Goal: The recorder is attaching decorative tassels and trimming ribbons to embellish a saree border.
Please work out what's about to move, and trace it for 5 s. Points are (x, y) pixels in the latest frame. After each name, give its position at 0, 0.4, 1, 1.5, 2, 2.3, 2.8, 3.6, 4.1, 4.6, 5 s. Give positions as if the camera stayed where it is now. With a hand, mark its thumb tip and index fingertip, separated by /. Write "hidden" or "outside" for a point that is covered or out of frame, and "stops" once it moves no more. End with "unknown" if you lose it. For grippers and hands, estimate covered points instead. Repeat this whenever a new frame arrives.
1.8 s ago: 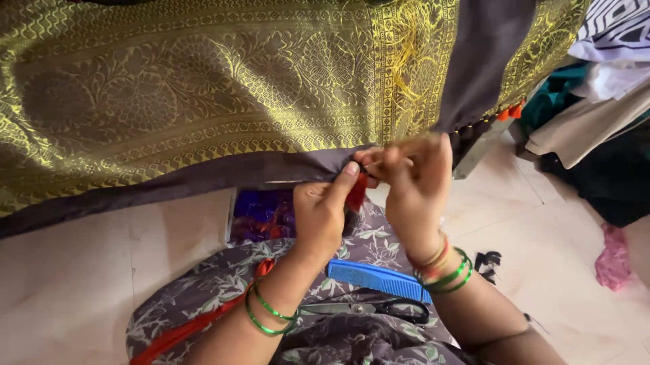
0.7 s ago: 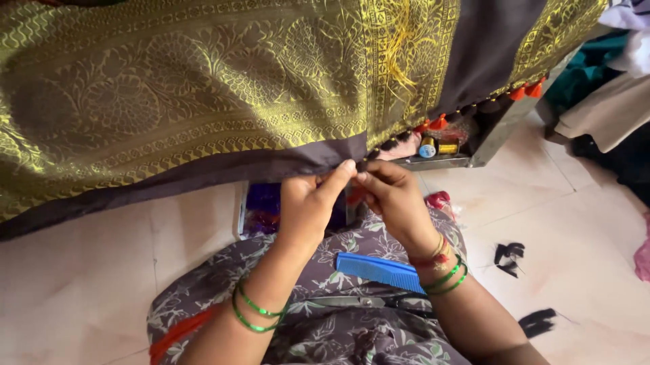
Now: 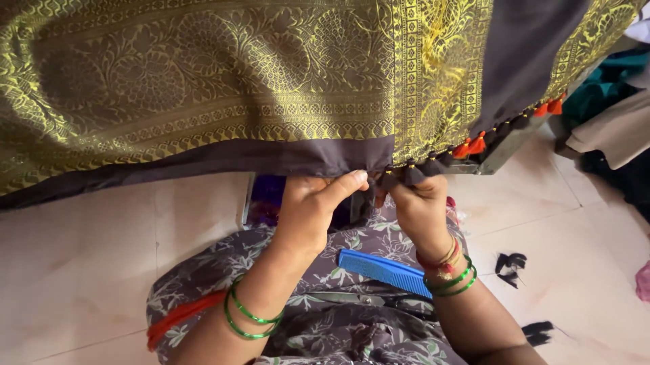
red thread tassel: (374, 191) (361, 197) (367, 196) (369, 192) (364, 193) (363, 194) (374, 163) (369, 176) (374, 170) stops
sewing needle: hidden hidden hidden hidden (388, 162) (392, 158) (427, 137) (357, 218) hidden hidden hidden
left hand: (359, 179)/(360, 178) (363, 167)/(374, 192) (370, 171)/(378, 176) (370, 163)/(380, 168) (367, 168)/(383, 186) (363, 167)/(379, 182) (360, 162)/(377, 174) (367, 176)/(380, 177) (359, 163)/(369, 167) (364, 179)/(356, 168) (370, 155)/(371, 158)
right hand: (388, 179)/(378, 183) (372, 180)/(373, 176) (430, 174)/(432, 173) (385, 172)/(386, 171) (416, 143)/(419, 143) (423, 135)/(422, 137) (437, 133)/(443, 127) (409, 197)/(395, 182) (370, 178)/(361, 175) (380, 162)/(371, 169) (381, 236)/(383, 227)

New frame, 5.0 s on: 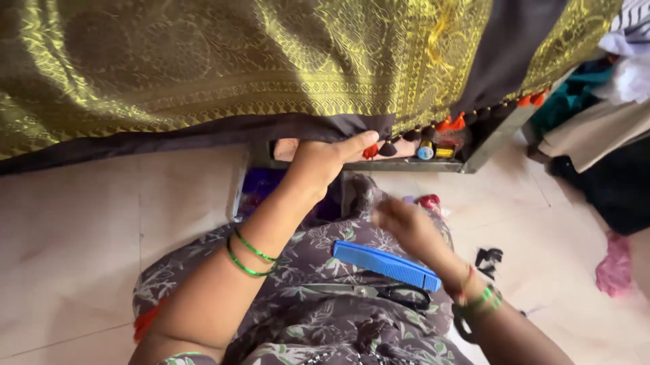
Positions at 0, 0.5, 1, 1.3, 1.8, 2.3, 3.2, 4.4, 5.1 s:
gold and grey brocade saree: (325, 59) (322, 55) (318, 54) (317, 51) (308, 42) (308, 55) (312, 49) (309, 53) (319, 50)
blue plastic comb: (386, 265) (416, 194) (423, 146) (392, 221) (360, 269) stops
red thread tassel: (371, 151) (364, 146) (362, 141) (358, 143) (359, 142) (368, 155) (379, 156) (366, 153) (369, 152)
left hand: (370, 136)/(369, 140) (368, 130)/(370, 136) (368, 133)/(364, 140) (362, 130)/(363, 143) (357, 149)/(358, 147) (370, 145)/(373, 150) (378, 147)/(383, 150) (359, 142)/(369, 145) (369, 142)/(374, 149)
right hand: (375, 219)/(375, 212) (432, 203)/(418, 188) (424, 157)/(406, 141) (398, 230)/(377, 222) (372, 130)/(361, 143) (378, 161)/(366, 167) (387, 185)/(384, 181) (376, 201)/(380, 166) (378, 193)/(377, 184)

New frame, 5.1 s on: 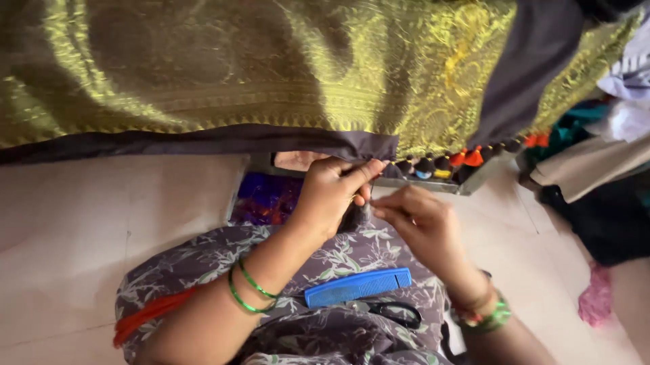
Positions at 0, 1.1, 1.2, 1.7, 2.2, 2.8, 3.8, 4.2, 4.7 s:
gold and grey brocade saree: (330, 69) (303, 68) (306, 66) (317, 62) (313, 60) (318, 63) stops
red thread tassel: (374, 172) (345, 166) (347, 165) (355, 162) (362, 159) hidden (365, 164) stops
left hand: (375, 163)/(378, 170) (358, 165)/(353, 159) (360, 166)/(360, 166) (359, 162)/(362, 160) (357, 159)/(358, 157) (354, 158)/(347, 156) (368, 173)/(355, 173) (365, 171)/(360, 174) (370, 171)/(363, 169)
right hand: (381, 214)/(380, 205) (348, 142)/(342, 131) (358, 145)/(364, 137) (376, 165)/(356, 159) (364, 148)/(369, 144) (352, 148)/(343, 141) (373, 161)/(370, 163) (371, 162)/(370, 162) (383, 170)/(377, 161)

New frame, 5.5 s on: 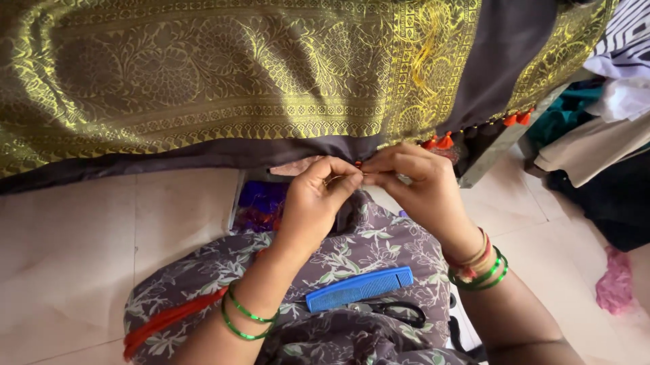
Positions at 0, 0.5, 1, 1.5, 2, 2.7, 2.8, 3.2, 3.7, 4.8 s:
gold and grey brocade saree: (307, 77) (315, 75) (317, 76) (313, 77) (301, 77) (293, 79) (293, 75) (292, 73) (298, 73) (277, 69)
red thread tassel: (359, 165) (361, 164) (359, 165) (356, 167) (352, 158) (354, 162) (354, 163) (355, 165) (359, 166) (332, 146)
left hand: (358, 180)/(357, 178) (367, 192)/(367, 180) (344, 173)/(350, 159) (334, 155)/(330, 161) (350, 174)/(352, 166) (343, 173)/(336, 169) (347, 171)/(341, 172) (361, 178)/(352, 176) (360, 178)/(350, 176) (337, 164)/(330, 165)
right hand: (368, 181)/(369, 167) (367, 182)/(366, 182) (376, 170)/(378, 162) (385, 171)/(364, 166) (376, 174)/(369, 170) (359, 172)/(350, 159) (368, 172)/(364, 162) (390, 168)/(391, 165) (383, 173)/(383, 172) (412, 336)/(401, 321)

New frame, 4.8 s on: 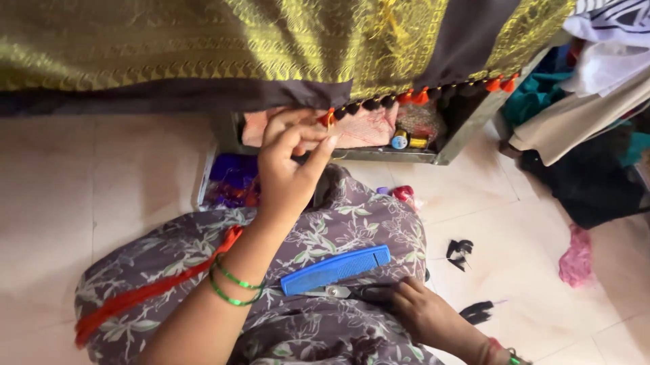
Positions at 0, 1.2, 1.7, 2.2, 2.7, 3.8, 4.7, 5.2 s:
black-handled scissors: (347, 292) (411, 183) (412, 183) (443, 171) (447, 148) (358, 244) stops
red thread tassel: (327, 119) (333, 109) (332, 110) (335, 109) (335, 109) (335, 109) (338, 105) (344, 111)
sewing needle: hidden hidden hidden (334, 152) (331, 137) (325, 195) hidden hidden
left hand: (329, 139)/(321, 140) (318, 121)/(325, 108) (318, 124)/(323, 112) (333, 151)/(333, 139) (333, 146)/(333, 146) (315, 198)/(314, 197) (334, 95)/(335, 84) (339, 105)/(343, 98)
right hand: (399, 316)/(388, 302) (443, 222)/(439, 221) (445, 219)/(436, 218) (445, 213)/(472, 183) (478, 184)/(494, 159) (390, 252)/(371, 236) (463, 277)/(465, 270) (453, 217)/(454, 218)

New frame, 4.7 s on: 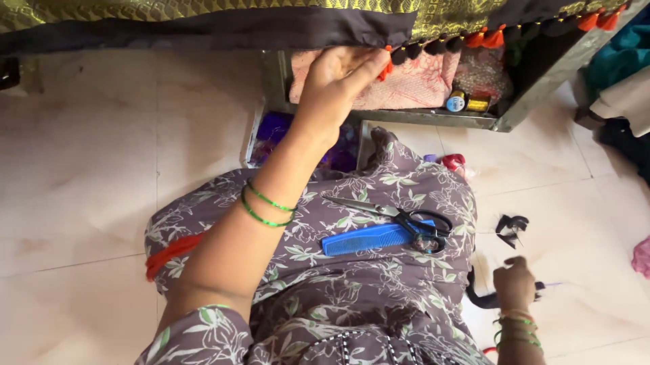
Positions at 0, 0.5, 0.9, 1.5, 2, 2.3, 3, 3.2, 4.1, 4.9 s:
gold and grey brocade saree: (345, 8) (345, 8) (347, 12) (350, 18) outside outside outside outside outside outside
black-handled scissors: (396, 214) (396, 214) (392, 215) (481, 187) (474, 95) (448, 85) (467, 120) (473, 128) (491, 116) (496, 143)
red thread tassel: (385, 67) (391, 74) (384, 73) (387, 79) (374, 65) (376, 68) (378, 61) (382, 64) (397, 72) (395, 71)
left hand: (379, 59)/(380, 47) (384, 70)/(389, 62) (382, 55)/(389, 61) (396, 59)/(387, 87) (375, 80)/(385, 85) (375, 82)/(387, 86) (354, 99)/(352, 62) (382, 53)/(381, 57) (401, 63)/(400, 50) (399, 54)/(389, 65)
right hand: (505, 265)/(508, 257) (501, 200)/(501, 201) (410, 237)/(410, 223) (488, 228)/(489, 204) (499, 150)/(521, 101) (498, 116)/(487, 82) (490, 165)/(494, 124) (502, 176)/(504, 130) (512, 170)/(517, 127) (495, 185)/(499, 148)

